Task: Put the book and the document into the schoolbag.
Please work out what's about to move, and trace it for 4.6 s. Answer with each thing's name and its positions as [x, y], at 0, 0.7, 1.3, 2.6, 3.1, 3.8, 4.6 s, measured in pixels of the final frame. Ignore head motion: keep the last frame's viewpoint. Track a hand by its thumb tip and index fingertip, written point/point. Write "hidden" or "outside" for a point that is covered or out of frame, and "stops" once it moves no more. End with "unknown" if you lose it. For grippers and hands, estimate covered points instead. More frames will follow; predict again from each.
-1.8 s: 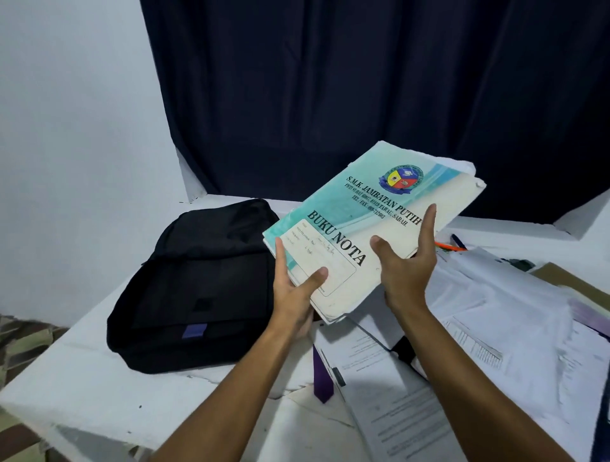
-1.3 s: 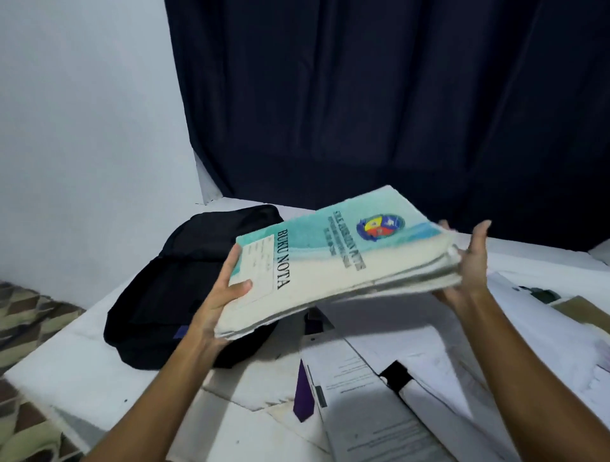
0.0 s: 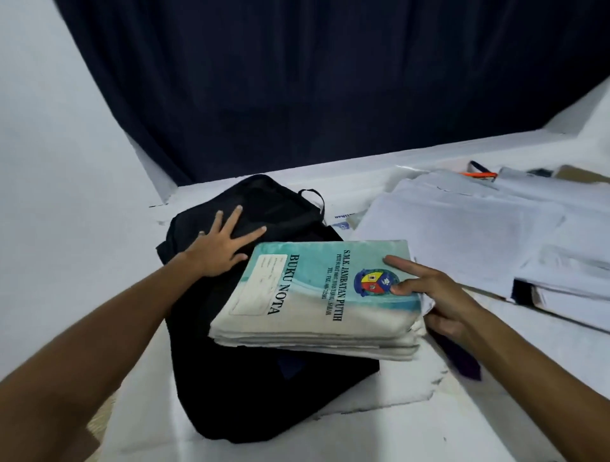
stack of teal school notebooks: [319, 293] [276, 251] [278, 261] stops
black schoolbag: [262, 319] [265, 311] [278, 287] [369, 240] stops
stack of large lined sheets: [462, 227] [462, 227] [462, 227] [484, 218] [488, 217] [506, 221] [537, 228]
left hand: [248, 256]/[263, 227] [228, 209]/[256, 182] [339, 226]/[342, 206] [463, 230]/[422, 218] [468, 223]/[425, 216] [498, 221]/[446, 211] [506, 205]/[475, 188]
right hand: [391, 294]/[379, 262] [277, 269]/[308, 247] [385, 212]/[378, 201] [534, 190]/[535, 185] [549, 182]/[544, 178] [557, 175]/[528, 191] [578, 185]/[579, 175]

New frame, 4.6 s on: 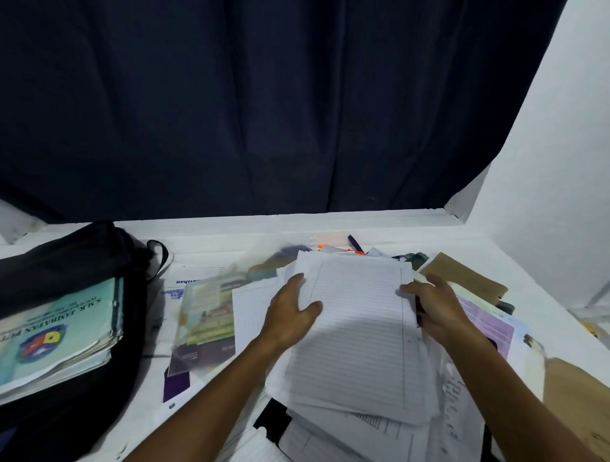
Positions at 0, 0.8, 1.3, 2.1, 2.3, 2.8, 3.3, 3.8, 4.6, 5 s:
stack of large lined sheets: [353, 333] [340, 341] [371, 317] [380, 240] [376, 235] [365, 266] [369, 287] [362, 364] [395, 215] [385, 251]
left hand: [320, 302]/[303, 275] [303, 300]/[279, 274] [299, 271]/[310, 281] [313, 222]/[284, 178] [305, 219]/[302, 191] [312, 238]/[295, 218] [322, 226]/[273, 158] [316, 329]/[322, 295] [334, 224]/[347, 198] [336, 266]/[349, 251]
right hand: [398, 291]/[417, 276] [375, 304]/[379, 268] [407, 291]/[423, 256] [426, 231]/[547, 149] [416, 241]/[532, 167] [415, 256]/[498, 209] [433, 243]/[489, 204] [406, 335]/[394, 309] [454, 232]/[440, 216] [438, 277]/[420, 269]

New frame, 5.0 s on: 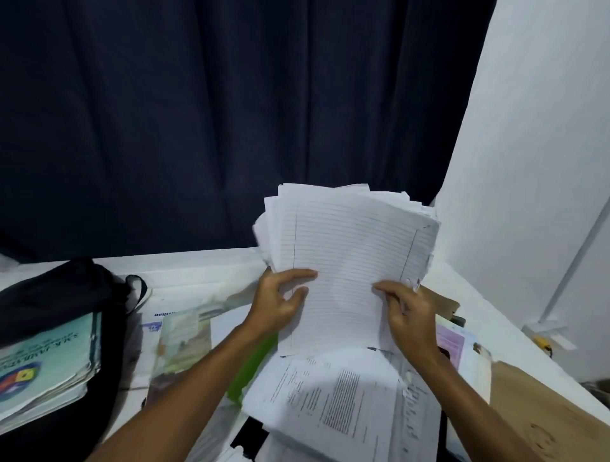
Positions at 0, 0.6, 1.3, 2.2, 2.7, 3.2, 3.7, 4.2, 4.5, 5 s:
stack of large lined sheets: [345, 271] [348, 277] [352, 282] [351, 281] [352, 278] [354, 284] [357, 253] [352, 275] stops
left hand: [305, 286]/[315, 273] [309, 271]/[311, 262] [283, 213]/[255, 175] [266, 184]/[295, 193] [304, 266]/[279, 225] [309, 245]/[313, 228] [312, 243]/[320, 230] [314, 284]/[322, 274] [313, 284]/[318, 273] [304, 287]/[312, 278]
right hand: [388, 290]/[374, 284] [384, 291]/[382, 272] [392, 286]/[390, 272] [391, 283]/[384, 271] [393, 282]/[391, 267] [392, 262]/[391, 240] [397, 254]/[396, 236] [386, 297]/[380, 275] [385, 298]/[379, 275] [387, 293]/[382, 268]

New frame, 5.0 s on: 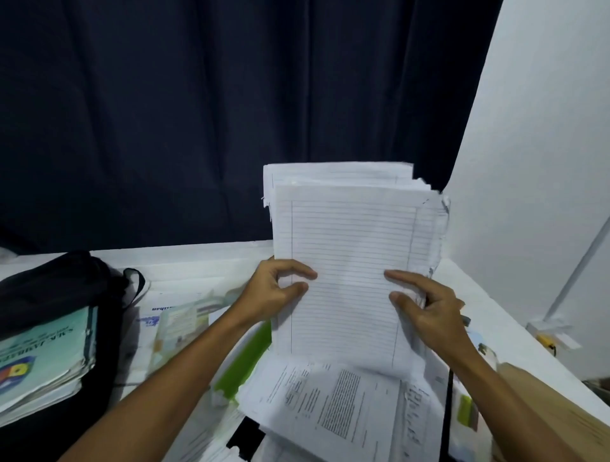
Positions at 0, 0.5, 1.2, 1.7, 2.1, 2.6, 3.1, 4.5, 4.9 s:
stack of large lined sheets: [351, 271] [350, 342] [338, 367] [341, 366] [344, 369] [341, 364] [356, 372] outside outside
green folder with clear cover: [243, 362] [243, 362] [243, 362] [258, 336] [265, 322] [323, 361] [342, 372] outside outside
left hand: [304, 284]/[312, 275] [308, 317]/[310, 289] [307, 329]/[296, 296] [215, 302]/[198, 294] [259, 232]/[293, 249] [309, 331]/[294, 293] [313, 341]/[330, 306] outside outside
right hand: [390, 292]/[385, 267] [387, 332]/[391, 300] [373, 354]/[389, 342] [367, 341]/[389, 324] [415, 321]/[423, 315] [379, 354]/[412, 335] [387, 366]/[433, 332] outside outside

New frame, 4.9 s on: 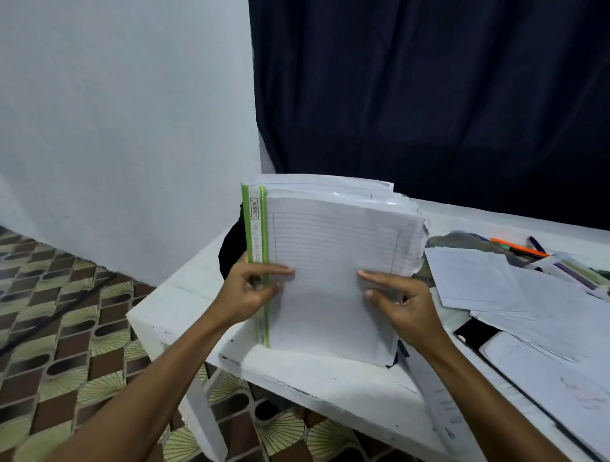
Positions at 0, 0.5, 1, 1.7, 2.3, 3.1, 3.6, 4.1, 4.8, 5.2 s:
black schoolbag: [233, 250] [233, 250] [233, 250] [233, 250] [233, 250] [233, 250] [254, 199] [277, 225] [345, 239] [345, 239]
stack of large lined sheets: [334, 271] [337, 264] [346, 250] [361, 195] [313, 264] [326, 249] [293, 226] [296, 225] [338, 227] [338, 227]
green folder with clear cover: [327, 271] [330, 264] [340, 250] [358, 191] [313, 260] [328, 248] [301, 228] [302, 226] [333, 227] [333, 227]
left hand: [283, 284]/[294, 267] [280, 293]/[289, 284] [288, 258]/[284, 228] [297, 219]/[273, 197] [251, 247]/[251, 221] [292, 216]/[304, 210] [275, 183]/[309, 169] [279, 188]/[308, 178] [464, 271]/[441, 253] [485, 288]/[462, 266]
right hand: [364, 293]/[359, 271] [369, 291]/[364, 265] [376, 261]/[378, 224] [422, 198]/[477, 181] [396, 221]/[380, 211] [367, 259]/[371, 242] [301, 239]/[320, 231] [291, 228]/[307, 228] outside/[607, 313] [576, 317]/[604, 306]

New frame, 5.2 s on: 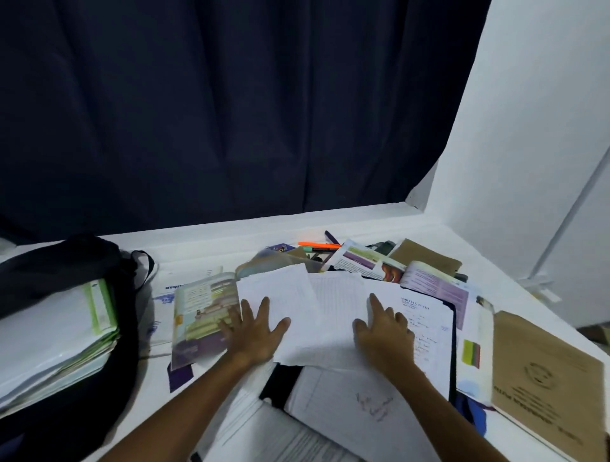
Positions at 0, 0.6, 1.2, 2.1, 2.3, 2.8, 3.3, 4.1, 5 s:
stack of small lined sheets: [310, 316] [322, 322] [349, 313] [389, 275] [383, 282] [366, 328] [355, 325] [290, 294] [261, 302]
clear plastic folder with white spine: [224, 314] [224, 314] [224, 314] [224, 314] [224, 314] [224, 314] [243, 309] [237, 309] [252, 314]
left hand: [287, 315]/[265, 295] [307, 309]/[294, 288] [324, 303]/[304, 268] [363, 293]/[375, 288] [360, 306]/[372, 305] [294, 308]/[281, 291] [275, 316]/[275, 304] [270, 298]/[272, 295] [234, 294]/[224, 291]
right hand: [357, 316]/[374, 292] [360, 312]/[361, 292] [372, 314]/[365, 291] [417, 297]/[409, 287] [415, 306]/[405, 295] [392, 338]/[382, 309] [380, 337]/[370, 306] [292, 308]/[307, 285] [327, 281]/[328, 285]

